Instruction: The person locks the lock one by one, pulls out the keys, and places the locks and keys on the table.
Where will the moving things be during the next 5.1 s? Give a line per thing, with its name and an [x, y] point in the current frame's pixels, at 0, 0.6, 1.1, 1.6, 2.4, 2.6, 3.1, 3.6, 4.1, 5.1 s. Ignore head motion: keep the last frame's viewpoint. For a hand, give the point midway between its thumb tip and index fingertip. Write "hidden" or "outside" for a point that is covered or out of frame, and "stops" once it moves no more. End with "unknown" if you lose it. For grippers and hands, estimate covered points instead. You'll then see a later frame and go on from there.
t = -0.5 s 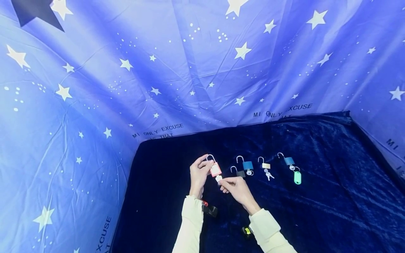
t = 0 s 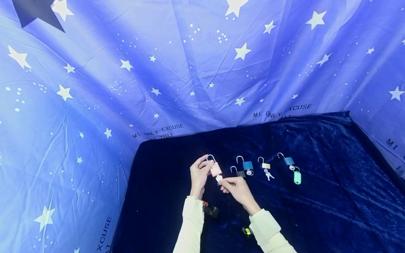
red padlock: [215, 169] [216, 167] [218, 169] [218, 170] [207, 164] [208, 166] [211, 168] [212, 170] [213, 172] [213, 173]
silver key with ring: [220, 179] [220, 177] [222, 178] [221, 179] [222, 181] [222, 183] [221, 186] [221, 189] stops
left hand: [216, 158] [217, 158] [217, 158] [217, 160] [206, 156] [208, 156] [210, 159] [212, 160] [214, 163] [215, 165]
right hand: [225, 184] [226, 182] [227, 182] [227, 183] [228, 186] [228, 189] [228, 192] [229, 195] stops

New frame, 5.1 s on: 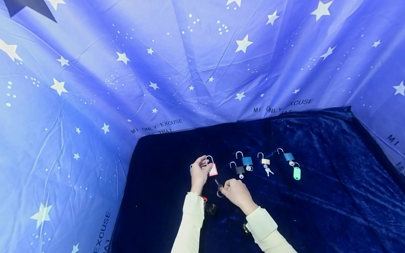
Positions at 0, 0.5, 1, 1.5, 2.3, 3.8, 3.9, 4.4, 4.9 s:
left hand: [214, 161] [215, 160] [216, 156] [222, 155] [236, 161] [242, 170] stops
right hand: [229, 193] [230, 193] [233, 182] [243, 173] [248, 174] stops

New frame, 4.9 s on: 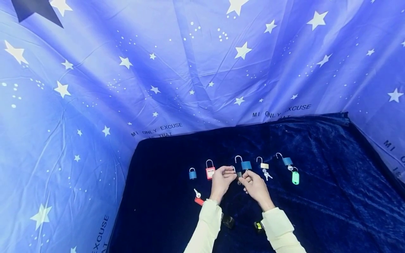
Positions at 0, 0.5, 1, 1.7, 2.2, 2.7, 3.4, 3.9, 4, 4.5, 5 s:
left hand: [241, 173] [239, 171] [239, 169] [239, 167] [239, 166] [241, 166] [239, 166] [239, 164] stops
right hand: [247, 180] [247, 180] [247, 179] [246, 179] [244, 177] [244, 178] [243, 176] [243, 173] stops

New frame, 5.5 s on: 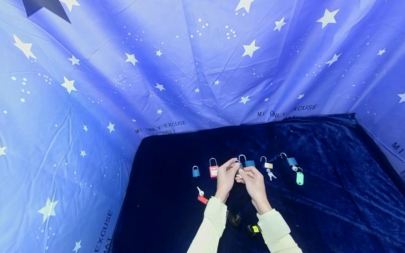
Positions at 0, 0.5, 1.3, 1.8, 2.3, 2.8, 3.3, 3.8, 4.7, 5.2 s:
left hand: [243, 162] [242, 163] [243, 162] [240, 161] [241, 165] [242, 168] [243, 170] stops

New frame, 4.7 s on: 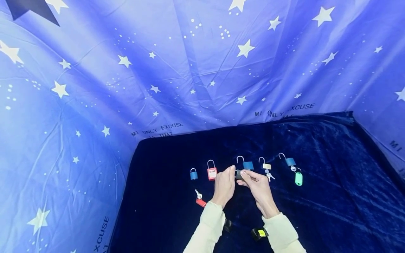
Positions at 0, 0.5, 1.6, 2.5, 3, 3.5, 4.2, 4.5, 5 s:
black padlock: [239, 174] [240, 175] [238, 175] [238, 169] [238, 168] [237, 169] [235, 167] [236, 167] [230, 166]
small silver key: hidden hidden [245, 177] [242, 176] [239, 175] [237, 176] [235, 176] [236, 177] [234, 180]
left hand: [239, 173] [241, 174] [238, 172] [241, 172] [240, 169] [241, 169] [238, 168] [239, 167] [234, 165]
right hand: [247, 172] [248, 173] [251, 176] [248, 173] [246, 176] [243, 178] [241, 179] [242, 180] [241, 184]

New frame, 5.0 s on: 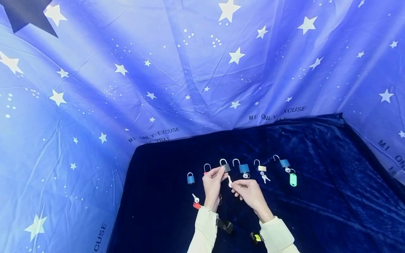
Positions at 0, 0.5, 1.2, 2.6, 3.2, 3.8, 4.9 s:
small silver key: [230, 182] [230, 183] [232, 186] [232, 188] [233, 190] [233, 190] hidden
left hand: [229, 168] [228, 169] [232, 171] [229, 173] [232, 170] [239, 168] [246, 170]
right hand: [237, 186] [236, 187] [239, 191] [240, 194] [243, 188] [253, 176] [254, 172]

